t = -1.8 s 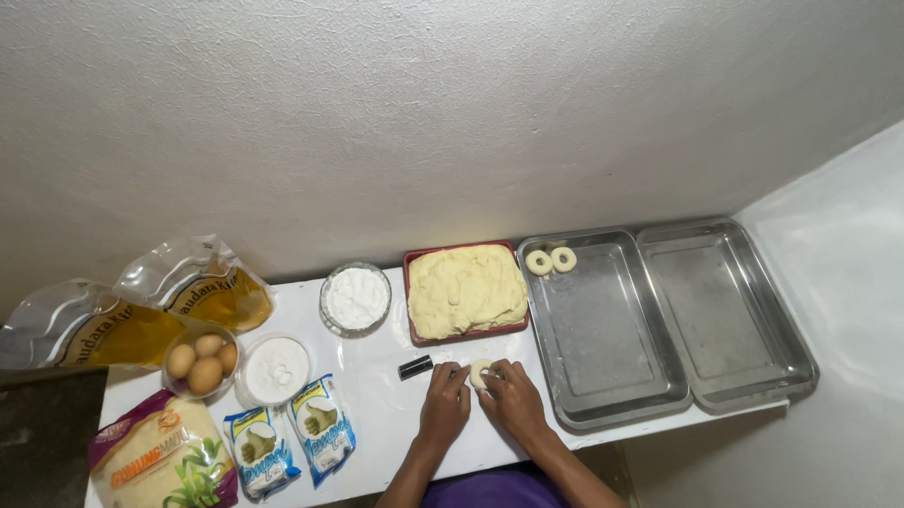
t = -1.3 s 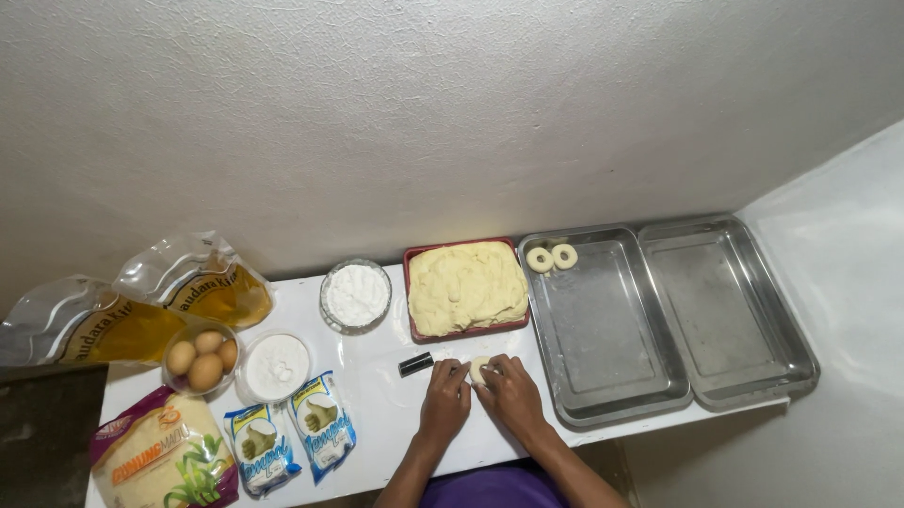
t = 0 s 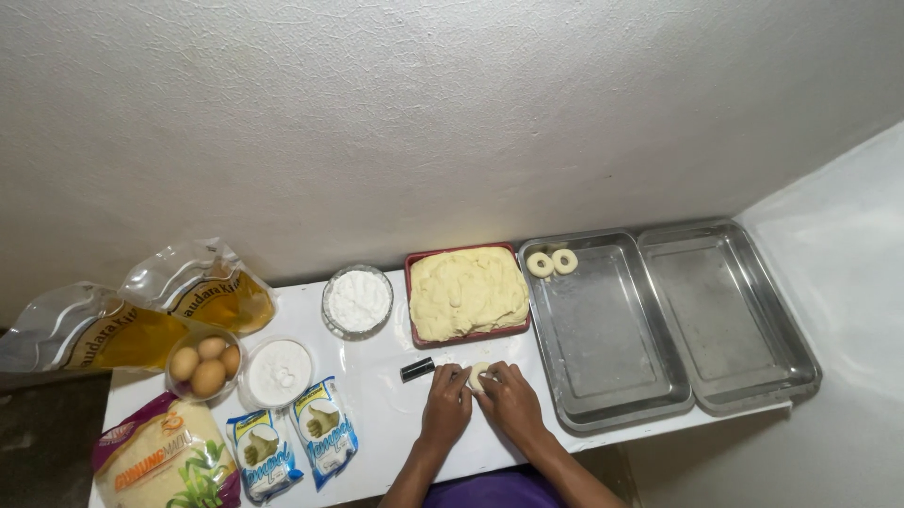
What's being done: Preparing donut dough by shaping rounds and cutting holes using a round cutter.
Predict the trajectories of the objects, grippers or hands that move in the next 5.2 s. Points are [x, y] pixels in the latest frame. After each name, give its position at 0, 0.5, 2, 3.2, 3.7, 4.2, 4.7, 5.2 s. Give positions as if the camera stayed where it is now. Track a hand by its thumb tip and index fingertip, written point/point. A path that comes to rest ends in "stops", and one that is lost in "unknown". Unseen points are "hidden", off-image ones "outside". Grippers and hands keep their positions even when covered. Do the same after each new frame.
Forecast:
right hand: [478, 396]/[480, 380] [478, 396]/[483, 378] [480, 399]/[484, 378] [480, 398]/[483, 380] [479, 393]/[482, 376] [485, 395]/[495, 361] [472, 397]/[479, 363] [470, 397]/[481, 359]

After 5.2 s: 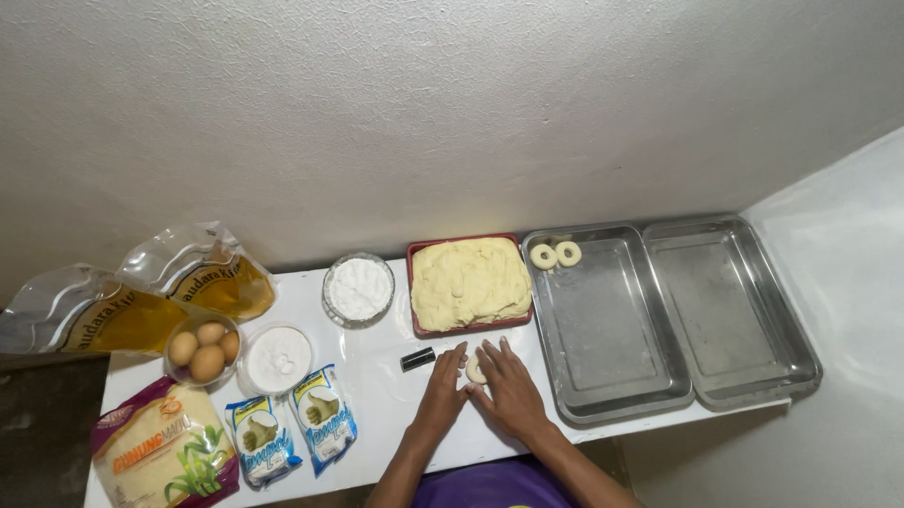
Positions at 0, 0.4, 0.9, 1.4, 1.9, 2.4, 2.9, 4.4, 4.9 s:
left hand: [475, 389]/[467, 342] [481, 392]/[471, 347] [485, 387]/[473, 353] [485, 389]/[473, 352] [481, 386]/[473, 352] [468, 381]/[470, 358] [466, 382]/[465, 375] [457, 378]/[455, 354] [469, 390]/[457, 357]
right hand: [469, 387]/[480, 350] [480, 399]/[486, 360] [481, 398]/[496, 356] [477, 401]/[501, 356] [470, 443]/[486, 391] [466, 440]/[473, 393] [476, 394]/[481, 370] [489, 363]/[487, 366] [469, 391]/[483, 352]

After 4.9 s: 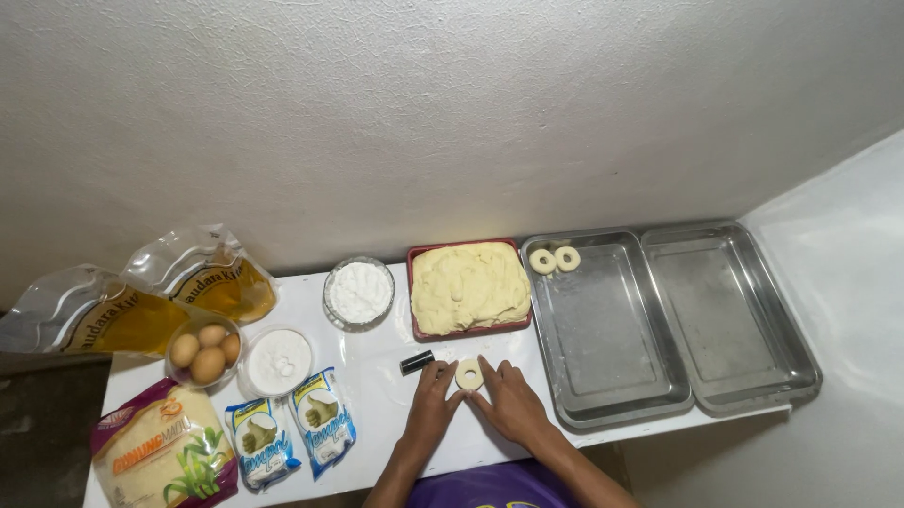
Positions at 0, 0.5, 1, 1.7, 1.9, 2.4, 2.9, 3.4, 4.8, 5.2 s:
right hand: [469, 395]/[483, 356] [455, 400]/[464, 361] [466, 422]/[462, 388] [465, 397]/[469, 380] [463, 398]/[466, 380] [475, 399]/[472, 374] [477, 399]/[476, 382] [469, 398]/[477, 378] [473, 394]/[477, 382] [465, 393]/[476, 378]

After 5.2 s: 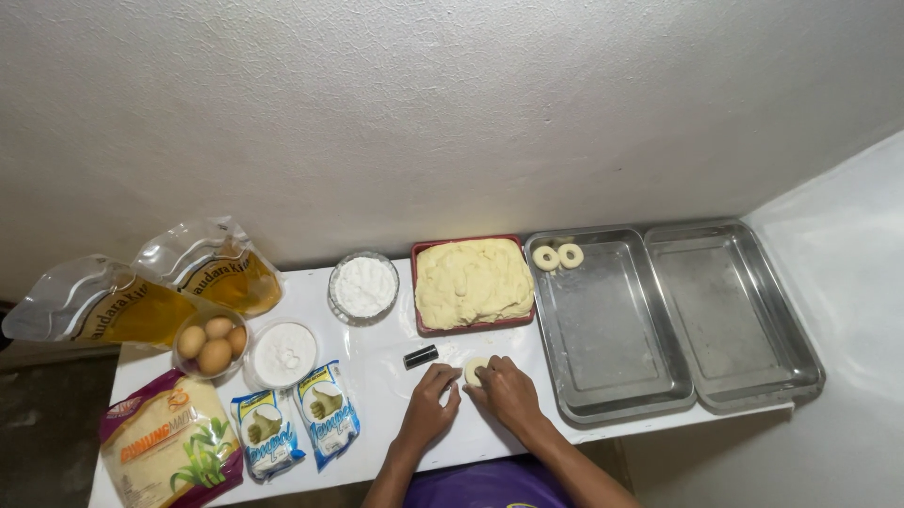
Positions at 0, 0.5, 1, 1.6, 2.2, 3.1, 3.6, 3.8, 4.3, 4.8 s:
left hand: [456, 386]/[459, 371] [457, 385]/[459, 371] [484, 392]/[473, 353] [487, 394]/[476, 356] [463, 390]/[468, 350] [485, 393]/[472, 356] [474, 387]/[468, 362] [471, 388]/[465, 362] [469, 391]/[464, 368] [467, 393]/[466, 385]
right hand: [469, 389]/[479, 374] [473, 384]/[481, 375] [489, 390]/[498, 358] [483, 402]/[499, 363] [465, 397]/[470, 362] [486, 404]/[500, 361] [480, 427]/[492, 384] [483, 416]/[500, 371] [481, 416]/[501, 371] [480, 425]/[492, 376]

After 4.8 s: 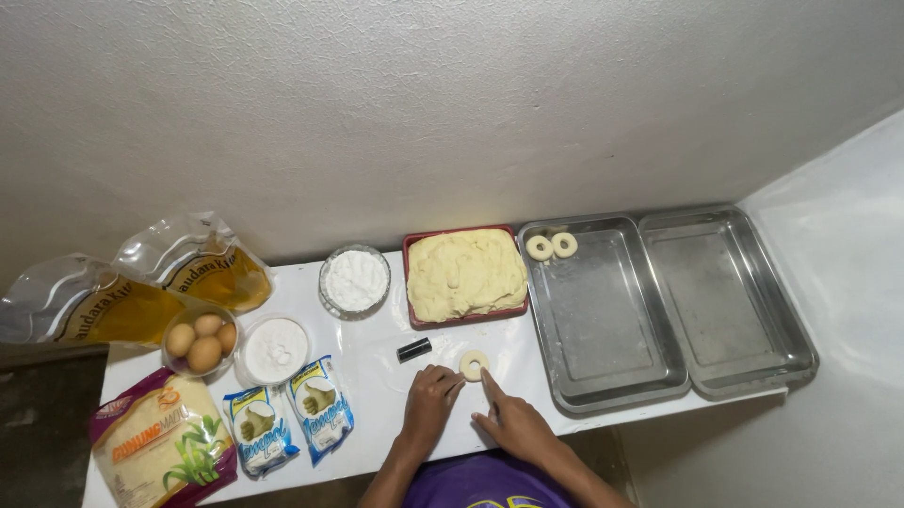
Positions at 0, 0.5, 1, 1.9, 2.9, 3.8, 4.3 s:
left hand: [462, 386]/[461, 378] [461, 391]/[463, 381] [470, 394]/[466, 370] [463, 384]/[461, 348] stops
right hand: [475, 419]/[487, 369] [478, 425]/[474, 378] [483, 410]/[496, 362] [463, 381]/[480, 343] [465, 399]/[474, 359] [468, 410]/[487, 369] [478, 395]/[497, 357]

